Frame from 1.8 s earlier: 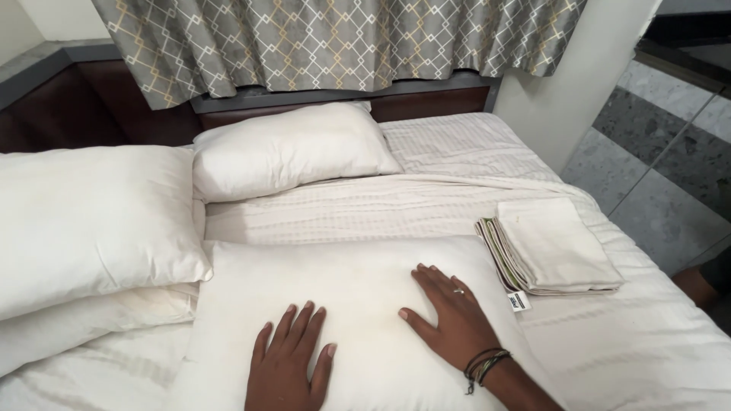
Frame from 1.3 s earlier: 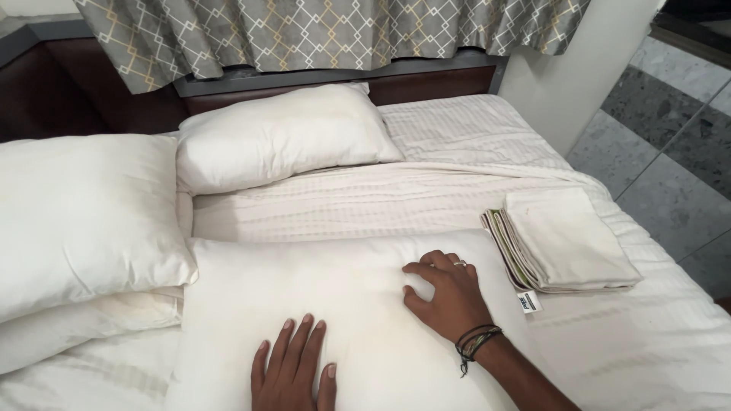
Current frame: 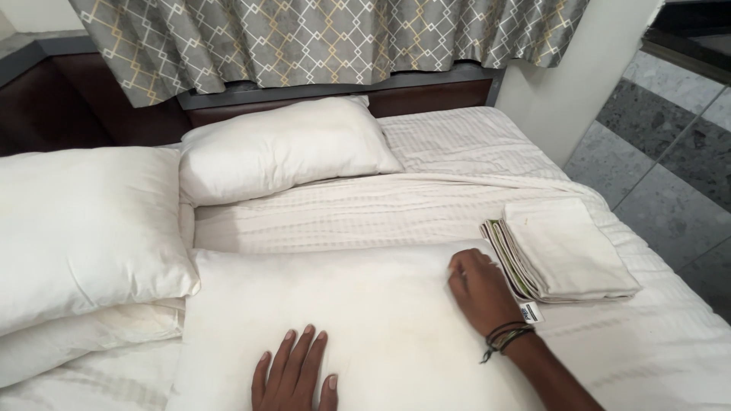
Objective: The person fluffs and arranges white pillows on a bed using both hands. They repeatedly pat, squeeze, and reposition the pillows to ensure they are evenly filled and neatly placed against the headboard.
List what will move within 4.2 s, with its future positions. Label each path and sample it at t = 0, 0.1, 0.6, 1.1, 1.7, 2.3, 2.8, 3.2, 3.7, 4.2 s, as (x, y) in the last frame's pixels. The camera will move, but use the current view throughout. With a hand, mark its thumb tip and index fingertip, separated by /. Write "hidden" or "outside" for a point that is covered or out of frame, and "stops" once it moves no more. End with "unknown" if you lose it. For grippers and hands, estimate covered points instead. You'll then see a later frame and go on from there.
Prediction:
left hand: (326, 373)/(319, 335) (327, 373)/(318, 335) (324, 371)/(317, 332) (322, 370)/(316, 333) (324, 369)/(316, 332) (323, 369)/(316, 331) (324, 368)/(316, 330) (322, 369)/(316, 331) (323, 367)/(316, 330) (332, 353)/(312, 307)
right hand: (453, 276)/(456, 271) (471, 269)/(473, 266) (547, 266)/(551, 280) (501, 314)/(492, 307) (480, 329)/(478, 326) (503, 302)/(499, 291) (493, 282)/(500, 281) (484, 312)/(492, 293) (498, 273)/(506, 267) (399, 325)/(414, 276)

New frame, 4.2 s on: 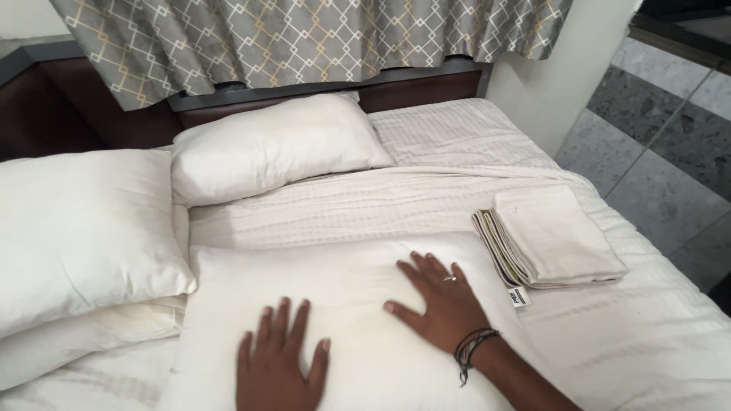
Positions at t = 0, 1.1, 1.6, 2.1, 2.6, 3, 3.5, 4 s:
left hand: (322, 341)/(301, 297) (361, 285)/(351, 260) (369, 278)/(368, 272) (343, 259)/(344, 266) (369, 278)/(363, 279) (382, 289)/(379, 276) (324, 266)/(334, 275) (359, 291)/(358, 277)
right hand: (386, 311)/(400, 263) (393, 293)/(407, 252) (396, 295)/(410, 256) (401, 303)/(415, 264) (401, 306)/(415, 268) (401, 303)/(413, 267) stops

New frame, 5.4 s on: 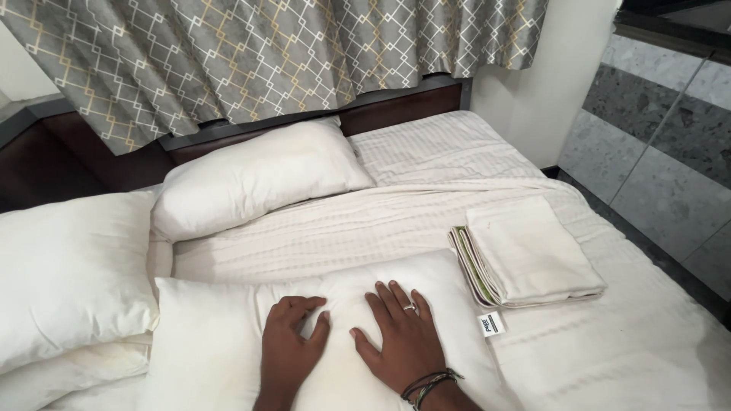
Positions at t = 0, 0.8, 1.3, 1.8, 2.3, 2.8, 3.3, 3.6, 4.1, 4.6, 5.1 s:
white pillow with a label tag: (322, 352) (322, 352) (322, 352) (322, 352) (322, 352) (339, 340) (336, 361) (327, 385) (320, 374) (328, 370) (314, 383)
left hand: (325, 315)/(323, 303) (288, 300)/(298, 304) (365, 294)/(362, 287) (433, 212)/(415, 232) (527, 369)/(529, 352) unknown
right hand: (356, 332)/(372, 294) (355, 335)/(368, 296) (361, 337)/(377, 300) (359, 353)/(379, 334) (362, 355)/(378, 348) (454, 295)/(474, 281) (457, 279)/(473, 261) (441, 299)/(443, 281) (341, 366)/(335, 320) (387, 307)/(399, 275) (354, 374)/(355, 332)

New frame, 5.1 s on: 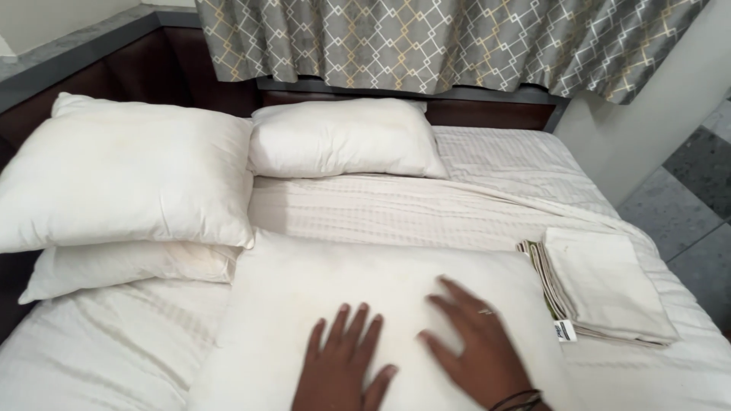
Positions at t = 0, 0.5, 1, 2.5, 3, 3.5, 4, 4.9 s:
white pillow with a label tag: (383, 333) (383, 333) (383, 333) (384, 311) (383, 319) (387, 310) (388, 298) (388, 298)
left hand: (384, 362)/(370, 315) (396, 363)/(383, 317) (320, 303)/(293, 268) (276, 304)/(218, 283) (304, 302)/(291, 280) (414, 294)/(414, 261) (388, 291)/(379, 253) (234, 152)/(199, 71)
right hand: (432, 333)/(440, 297) (410, 333)/(408, 319) (500, 290)/(503, 285) (481, 298)/(501, 275) (454, 307)/(461, 276) (416, 321)/(422, 280) (456, 303)/(468, 265) (465, 300)/(472, 268)

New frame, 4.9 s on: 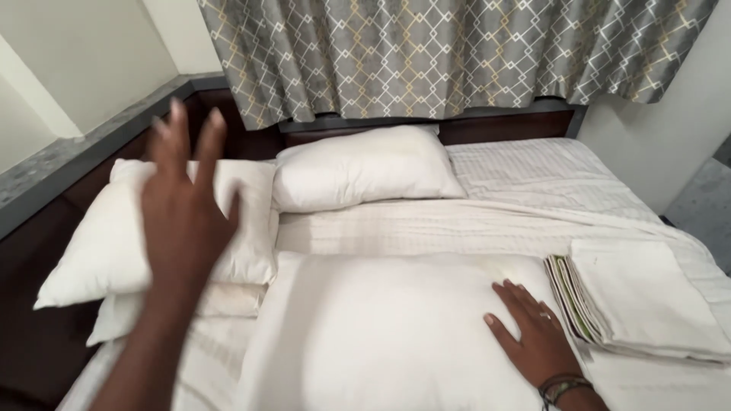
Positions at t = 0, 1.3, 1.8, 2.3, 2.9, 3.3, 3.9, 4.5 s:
left hand: (248, 192)/(214, 127) (296, 287)/(285, 270) (295, 288)/(282, 271) (295, 288)/(283, 274) (284, 278)/(282, 276) (269, 268)/(269, 271) (348, 298)/(339, 273) (293, 278)/(281, 278)
right hand: (488, 320)/(494, 286) (520, 310)/(514, 278) (519, 310)/(515, 279) (518, 310)/(514, 279) (522, 308)/(518, 279) (533, 310)/(529, 281) (524, 309)/(519, 280) (517, 308)/(511, 279)

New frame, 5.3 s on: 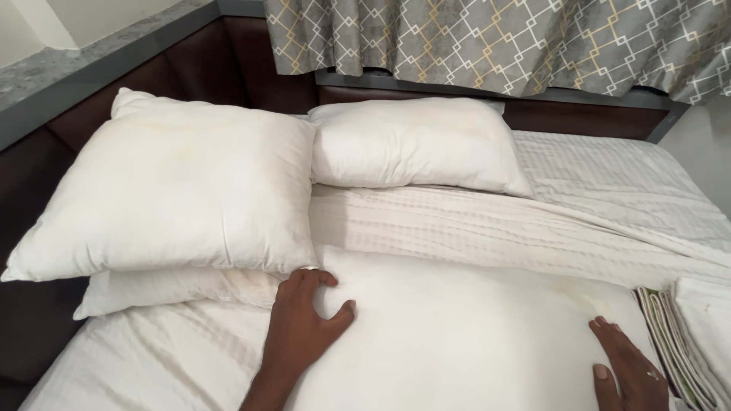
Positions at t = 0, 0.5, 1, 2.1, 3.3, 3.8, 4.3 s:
left hand: (351, 307)/(330, 281) (351, 307)/(328, 284) (352, 307)/(325, 295) (352, 309)/(348, 290) (354, 290)/(345, 276) (316, 271)/(318, 273) (484, 381)/(469, 320)

